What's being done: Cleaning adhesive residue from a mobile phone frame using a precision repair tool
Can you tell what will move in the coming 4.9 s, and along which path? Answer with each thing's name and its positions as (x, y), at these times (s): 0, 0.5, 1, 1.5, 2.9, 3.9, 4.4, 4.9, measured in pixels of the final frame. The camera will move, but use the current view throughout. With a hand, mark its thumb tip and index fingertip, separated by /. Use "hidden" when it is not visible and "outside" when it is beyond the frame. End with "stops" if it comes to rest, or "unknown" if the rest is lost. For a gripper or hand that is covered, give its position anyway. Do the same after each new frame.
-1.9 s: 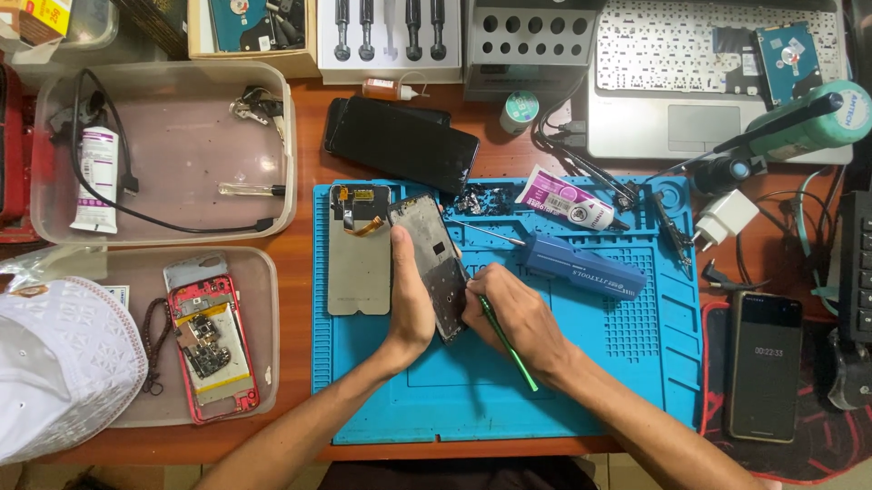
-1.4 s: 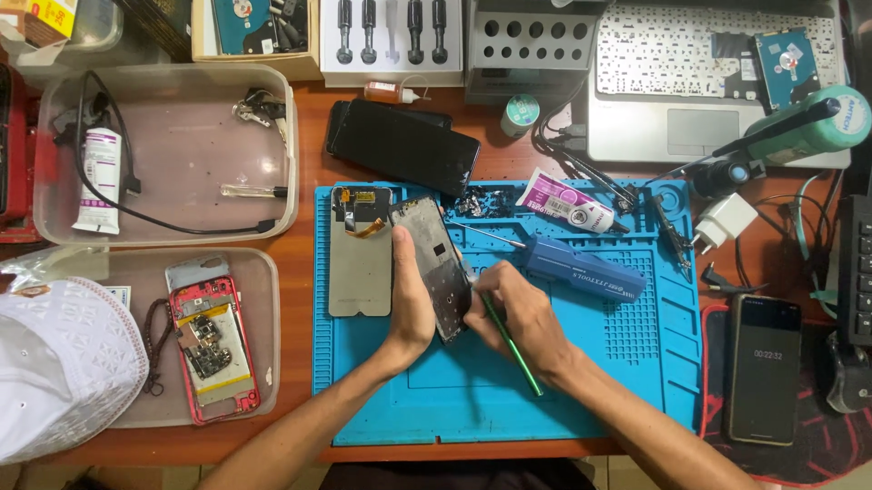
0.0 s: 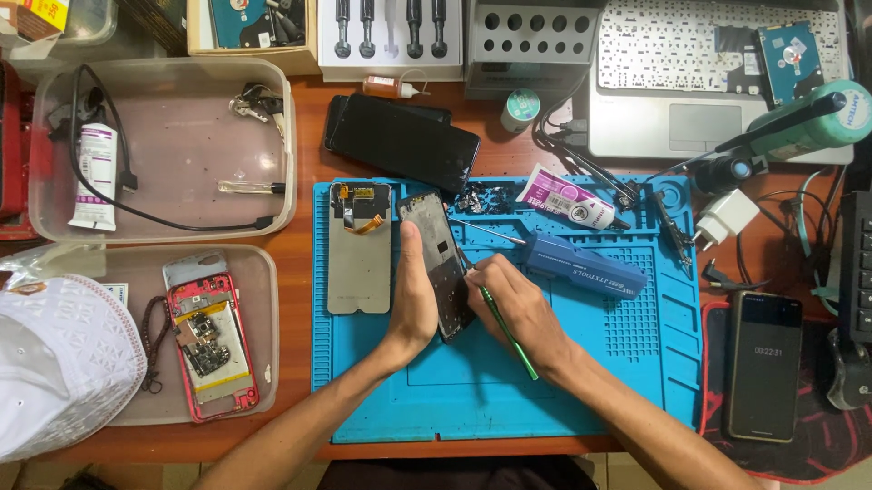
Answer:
left hand: (406, 220)/(408, 205) (406, 223)/(411, 209) (406, 226)/(423, 214) (408, 227)/(436, 220) (402, 227)/(462, 226) (382, 228)/(444, 213) (387, 228)/(445, 213) (389, 232)/(444, 216)

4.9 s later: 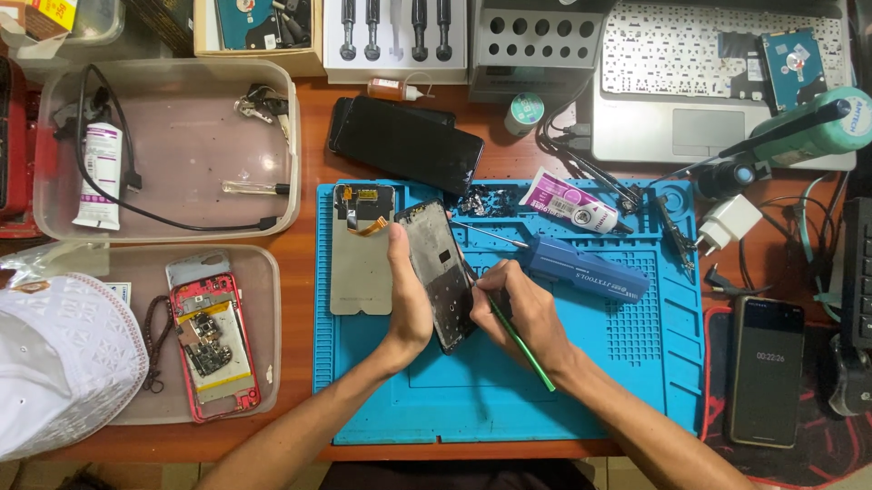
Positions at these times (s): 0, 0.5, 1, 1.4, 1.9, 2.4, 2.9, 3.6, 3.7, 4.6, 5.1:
left hand: (391, 234)/(446, 218) (397, 233)/(449, 218) (398, 231)/(446, 217) (399, 233)/(445, 218) (397, 234)/(439, 218) (397, 236)/(436, 219) (394, 231)/(429, 214) stops
right hand: (475, 286)/(479, 289) (468, 291)/(474, 290) (465, 288)/(470, 286) (467, 295)/(471, 293) (466, 292)/(471, 299) (471, 285)/(476, 289) (465, 300)/(470, 294) (463, 296)/(467, 294) (462, 297)/(467, 293) (460, 297)/(470, 299) (463, 290)/(467, 289)

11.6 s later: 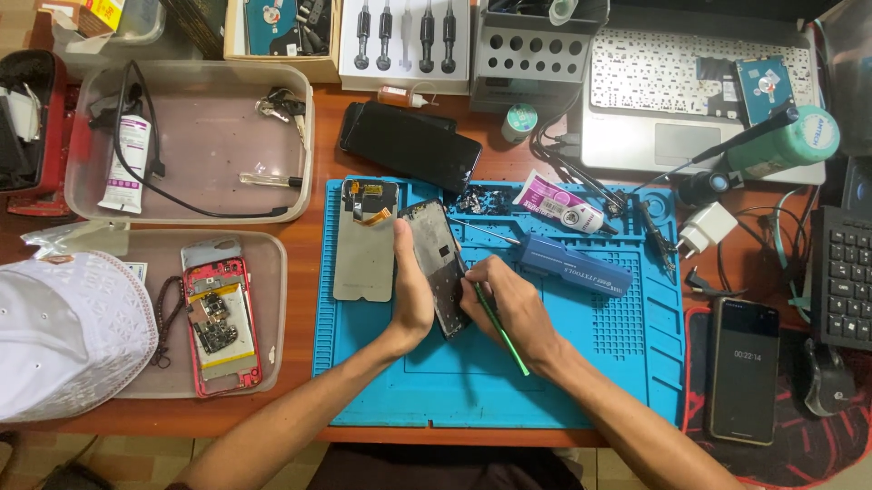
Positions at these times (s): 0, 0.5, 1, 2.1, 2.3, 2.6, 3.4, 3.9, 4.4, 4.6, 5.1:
grey and black phone frame: hidden hidden (447, 275) (445, 272) (443, 273) (444, 274) (459, 285) (473, 297) (472, 305) stops
green-handled precision knife: (493, 317) (494, 313) (500, 309) (495, 311) (493, 310) (501, 307) (519, 299) (520, 301) (512, 304) stops
right hand: (464, 281)/(468, 281) (462, 280)/(468, 280) (469, 272)/(476, 271) (464, 277)/(469, 279) (462, 277)/(467, 280) (467, 272)/(473, 273) (478, 265)/(480, 252) (490, 264)/(488, 262) (480, 272)/(483, 275) (480, 270)/(480, 273) (473, 281)/(483, 283)

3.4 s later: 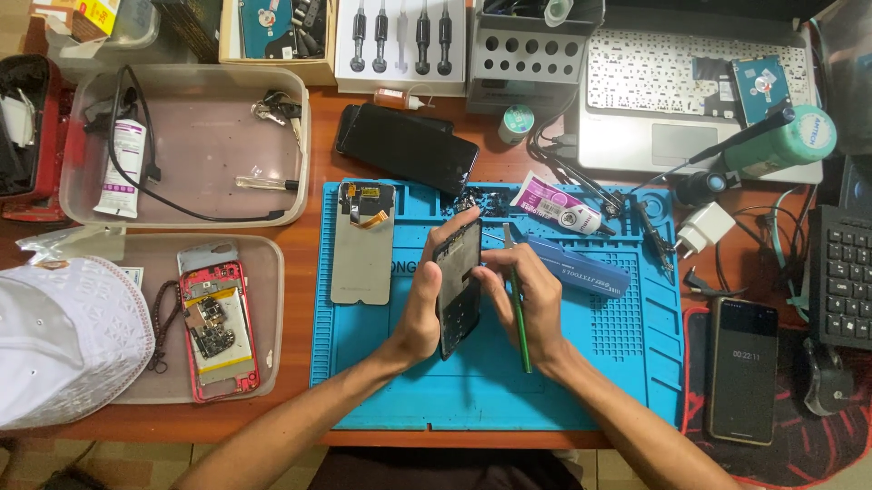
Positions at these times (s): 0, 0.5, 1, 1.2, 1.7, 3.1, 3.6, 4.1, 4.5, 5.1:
grey and black phone frame: (458, 287) (472, 299) (471, 307) (471, 309) (469, 309) (465, 305) (467, 305) (442, 275) stops
green-handled precision knife: (518, 301) (520, 302) (511, 305) (510, 306) (509, 308) (517, 303) (514, 307) (500, 313) (505, 304) (502, 312)
left hand: (425, 265)/(469, 207) (459, 286)/(482, 226) (470, 293)/(480, 235) (469, 295)/(480, 236) (471, 293)/(481, 239) (459, 292)/(470, 233) (464, 286)/(476, 230) (400, 215)/(441, 196) (397, 215)/(438, 192) (394, 214)/(436, 191)
right hand: (477, 267)/(479, 253) (489, 265)/(487, 263) (479, 273)/(482, 276) (479, 272)/(479, 274) (472, 282)/(482, 284) (476, 269)/(474, 265) (479, 271)/(475, 269) (476, 280)/(472, 272) (483, 275)/(484, 267) (478, 276)/(480, 275)

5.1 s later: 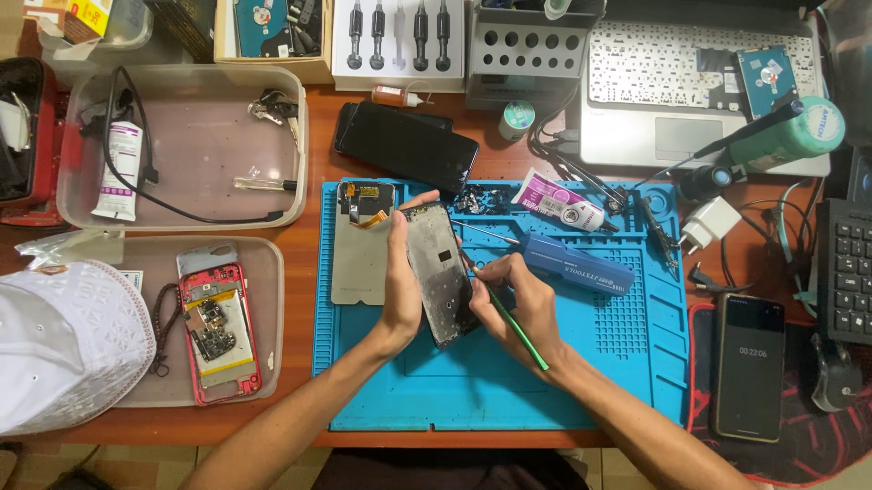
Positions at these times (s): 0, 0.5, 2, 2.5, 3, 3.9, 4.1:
left hand: (393, 215)/(435, 190) (391, 215)/(436, 192) (384, 220)/(432, 197) (385, 222)/(433, 198) (394, 227)/(442, 207) (388, 224)/(434, 203) (389, 225)/(435, 203)
right hand: (479, 276)/(481, 275) (474, 278)/(476, 279) (463, 284)/(467, 281) (464, 283)/(469, 284) (464, 281)/(469, 281) (466, 288)/(470, 288) (468, 286)/(472, 287)

